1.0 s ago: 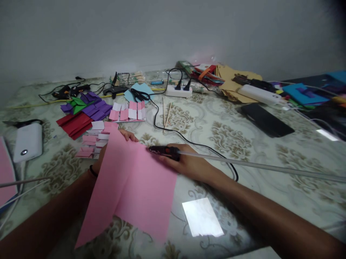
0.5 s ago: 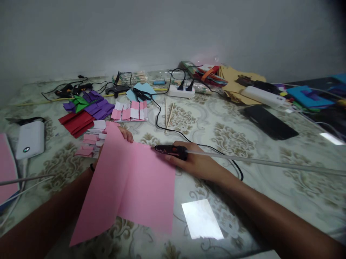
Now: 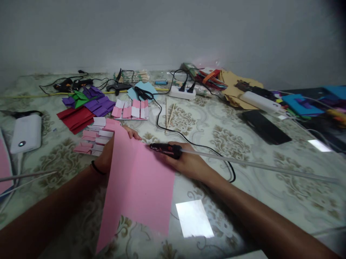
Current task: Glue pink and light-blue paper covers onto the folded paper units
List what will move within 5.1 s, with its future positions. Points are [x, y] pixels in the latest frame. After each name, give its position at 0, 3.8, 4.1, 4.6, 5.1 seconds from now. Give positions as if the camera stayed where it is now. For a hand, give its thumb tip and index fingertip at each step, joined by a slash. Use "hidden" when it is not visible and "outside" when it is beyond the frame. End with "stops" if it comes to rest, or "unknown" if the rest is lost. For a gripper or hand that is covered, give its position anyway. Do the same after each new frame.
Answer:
folded pink paper sheet: [136, 184] hidden [140, 172] [138, 167] [135, 166]
black hot glue gun: [169, 150] [198, 154] [196, 156] [187, 164] [163, 201]
right hand: [158, 154]/[159, 155] [193, 164]/[186, 162] [191, 166]/[191, 167] [180, 176]/[178, 172] [161, 209]/[168, 206]

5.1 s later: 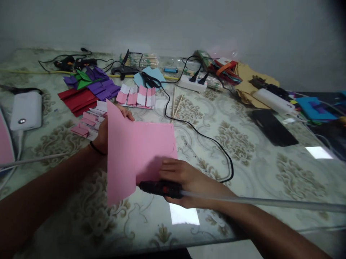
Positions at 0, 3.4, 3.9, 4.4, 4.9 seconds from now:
folded pink paper sheet: [137, 153] hidden hidden [144, 152] [145, 152]
black hot glue gun: [163, 189] [203, 161] [204, 156] [204, 150] [203, 141]
right hand: [160, 195]/[168, 194] [202, 173]/[189, 170] unknown

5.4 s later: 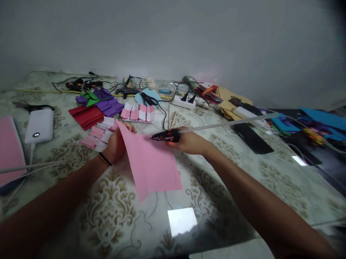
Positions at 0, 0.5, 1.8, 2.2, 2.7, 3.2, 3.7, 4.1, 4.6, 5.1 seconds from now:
black hot glue gun: [169, 136] [156, 137] [167, 146] [174, 154] [197, 178] [174, 183] [168, 178] [175, 155] [182, 140] [181, 140]
right hand: [165, 143]/[159, 141] [154, 144]/[152, 142] [162, 152]/[158, 148] [166, 160]/[159, 154] [191, 183]/[193, 181] [166, 194]/[166, 187] [165, 186]/[162, 179] [169, 161]/[163, 158] [176, 147]/[170, 142] [175, 146]/[169, 143]

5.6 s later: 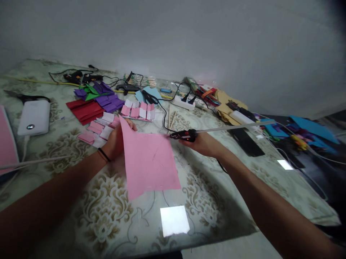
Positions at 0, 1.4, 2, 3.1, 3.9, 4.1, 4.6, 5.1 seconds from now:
black hot glue gun: [185, 135] [164, 147] [178, 149] [182, 141] [185, 172] [177, 169] [172, 168] [191, 170]
right hand: [179, 140]/[177, 138] [159, 153]/[153, 150] [172, 155]/[169, 153] [176, 146]/[173, 144] [179, 175]/[178, 175] [168, 175]/[166, 172] [168, 173]/[163, 172] [183, 173]/[182, 173]

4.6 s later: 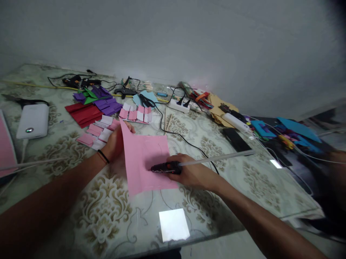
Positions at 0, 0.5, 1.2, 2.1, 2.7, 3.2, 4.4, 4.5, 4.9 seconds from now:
folded pink paper sheet: [148, 162] [147, 162] [146, 162] [154, 160] [154, 162] [152, 162] [153, 159] [150, 161] [137, 170]
black hot glue gun: [169, 168] [186, 169] [192, 169] [211, 152] [213, 153] stops
left hand: [128, 121]/[128, 132] [129, 123]/[129, 132] [128, 122]/[128, 132] [141, 148]/[149, 134] [144, 159]/[150, 144] [144, 153]/[144, 137] [136, 153]/[125, 131] [136, 147]/[129, 132] [129, 154]/[125, 156]
right hand: [165, 173]/[160, 172] [179, 173]/[179, 173] [187, 178]/[186, 175] [221, 156]/[213, 148] [142, 182]/[142, 155] [154, 176]/[157, 154] [160, 136]/[164, 137] [162, 136]/[164, 137] [158, 140]/[159, 148]

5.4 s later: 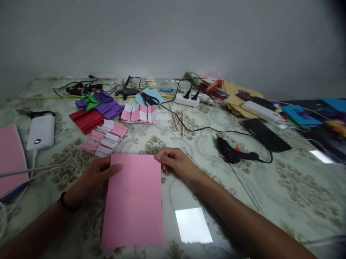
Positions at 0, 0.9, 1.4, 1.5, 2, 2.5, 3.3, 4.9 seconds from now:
folded pink paper sheet: [134, 198] [136, 197] [136, 200] [136, 202] [137, 216] [137, 220] [141, 193] [131, 145]
left hand: [122, 166]/[125, 169] [126, 166]/[128, 172] [122, 162]/[114, 172] [122, 161]/[118, 171] [132, 179]/[126, 187] [136, 181]/[132, 189] [125, 165]/[122, 172] unknown
right hand: [153, 156]/[157, 164] [161, 146]/[160, 145] [151, 161]/[155, 167] [151, 161]/[154, 167] [144, 177]/[147, 182] [135, 185]/[139, 187] [151, 159]/[163, 168] [147, 165]/[152, 176]

